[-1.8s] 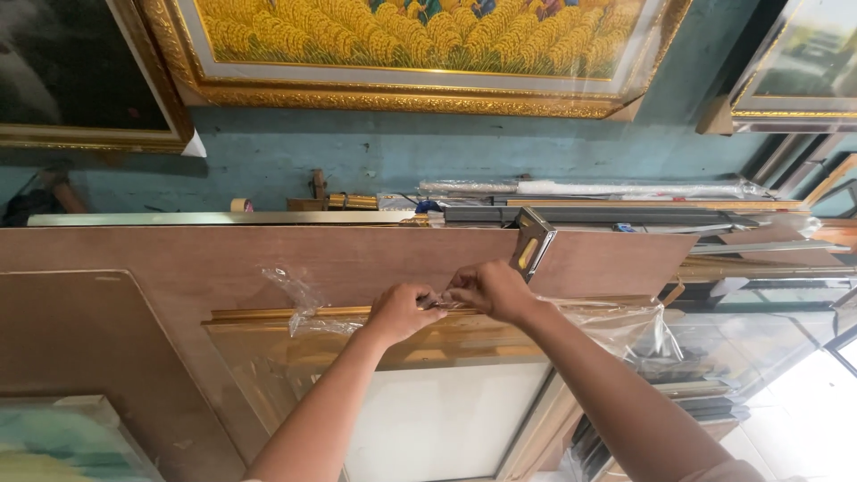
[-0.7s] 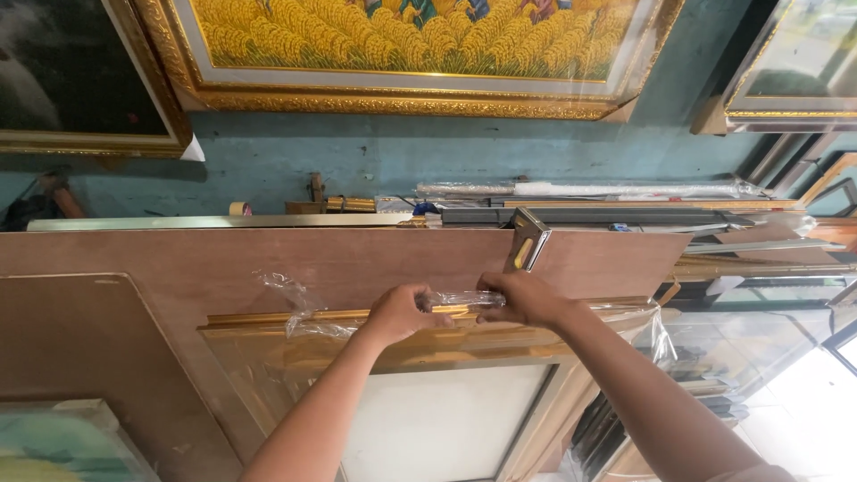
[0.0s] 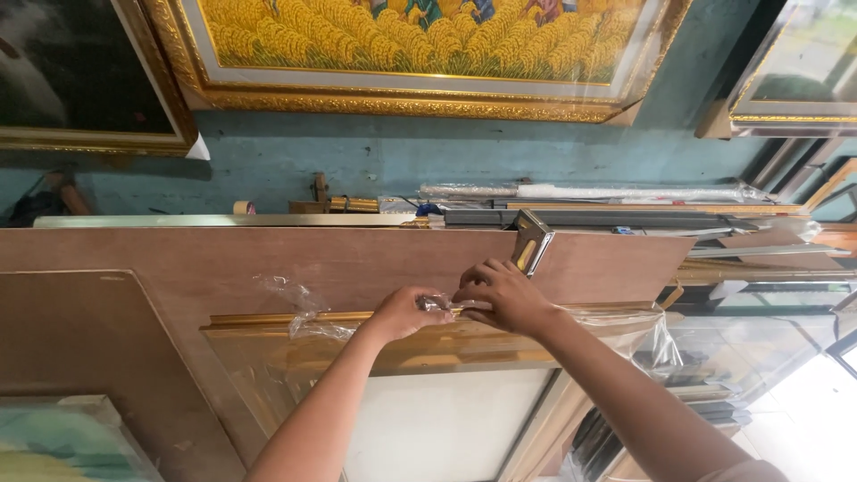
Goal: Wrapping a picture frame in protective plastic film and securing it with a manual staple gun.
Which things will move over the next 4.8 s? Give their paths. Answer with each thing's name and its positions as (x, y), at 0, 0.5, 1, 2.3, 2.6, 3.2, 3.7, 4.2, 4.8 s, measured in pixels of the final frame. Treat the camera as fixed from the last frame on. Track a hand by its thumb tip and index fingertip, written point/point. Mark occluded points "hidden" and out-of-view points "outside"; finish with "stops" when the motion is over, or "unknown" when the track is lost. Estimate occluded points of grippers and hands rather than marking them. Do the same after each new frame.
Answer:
clear plastic film sheet: (449, 344) (450, 346) (447, 344) (448, 346) (432, 342) (420, 356) (443, 350) stops
left hand: (452, 321)/(446, 303) (450, 328)/(445, 305) (450, 326)/(440, 306) (441, 319)/(438, 303) (302, 307)/(324, 289) (74, 312)/(65, 272) (463, 329)/(455, 306) (458, 323)/(450, 306) (457, 327)/(442, 313)
right hand: (462, 314)/(461, 301) (456, 316)/(460, 305) (459, 304)/(458, 296) (475, 312)/(481, 309) (477, 307)/(485, 311) (467, 321)/(478, 318) (492, 337)/(501, 315) (659, 296)/(652, 279) (750, 276)/(746, 256)

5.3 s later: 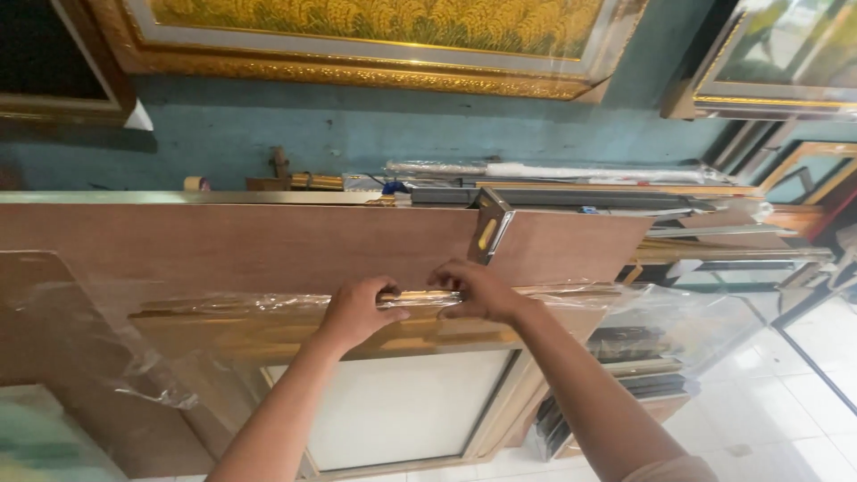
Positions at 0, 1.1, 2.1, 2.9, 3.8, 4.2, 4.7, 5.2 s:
gold picture frame with white centre: (395, 391) (391, 391) (392, 393) (397, 418) (402, 421) (395, 408) stops
left hand: (406, 314)/(397, 295) (379, 315)/(371, 293) (385, 302)/(384, 276) (379, 301)/(376, 289) (384, 322)/(381, 312) (400, 322)/(397, 308) (399, 318)/(393, 314) (398, 325)/(386, 321)
right hand: (436, 320)/(430, 281) (446, 305)/(449, 288) (442, 294)/(443, 280) (440, 305)/(442, 291) (438, 308)/(444, 315) (405, 322)/(399, 299) (407, 301)/(405, 292) (404, 300)/(409, 299)

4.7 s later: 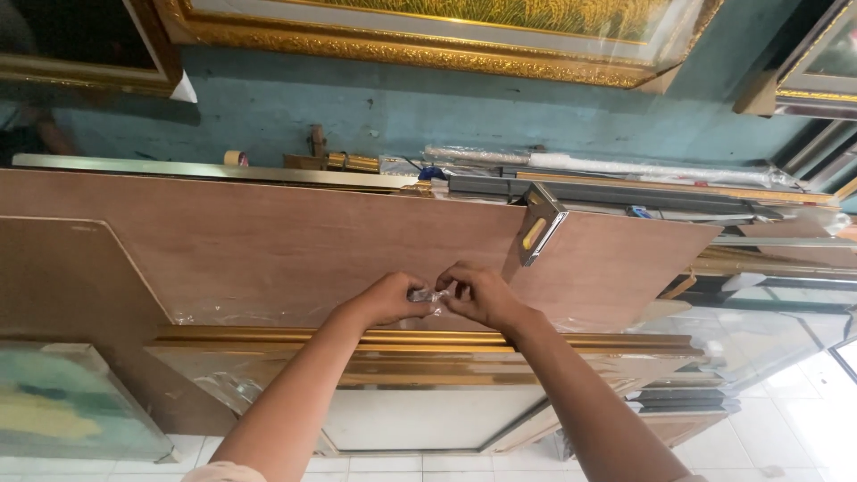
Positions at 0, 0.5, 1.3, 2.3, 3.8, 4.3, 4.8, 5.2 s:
clear plastic film sheet: (430, 335) (430, 339) (446, 336) (454, 328) (416, 327) (417, 322) (422, 323) (424, 323)
left hand: (432, 314)/(426, 308) (431, 321)/(418, 315) (422, 279)/(420, 285) (426, 270)/(425, 268) (257, 267)/(252, 276) (265, 270)/(260, 264) stops
right hand: (442, 296)/(440, 287) (439, 296)/(444, 295) (496, 300)/(500, 287) (519, 303)/(527, 255) (510, 288)/(520, 286) (524, 272)/(522, 272) (529, 286)/(553, 283) (558, 290)/(581, 280)

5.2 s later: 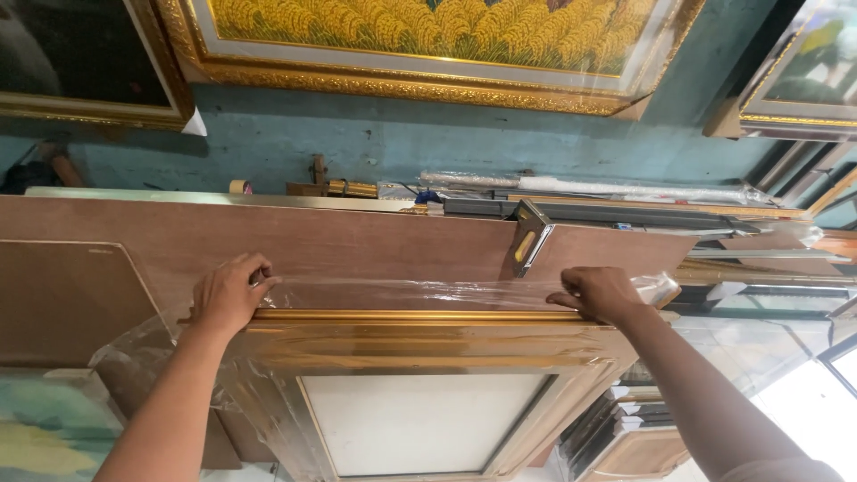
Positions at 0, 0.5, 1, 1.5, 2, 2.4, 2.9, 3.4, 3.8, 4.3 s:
left hand: (277, 284)/(265, 279) (202, 288)/(218, 269) (235, 300)/(216, 297) (215, 306)/(234, 286) (194, 313)/(220, 284) (162, 335)/(196, 297) (322, 268)/(322, 249) (423, 313)/(433, 289) (410, 305)/(421, 306) (413, 309)/(405, 289)
right hand: (552, 300)/(572, 290) (591, 287)/(609, 288) (608, 309)/(626, 307) (622, 305)/(623, 298) (573, 309)/(589, 296) (450, 314)/(441, 279) (458, 313)/(454, 286) (463, 311)/(469, 303) (465, 307)/(468, 306) (461, 305)/(460, 287)

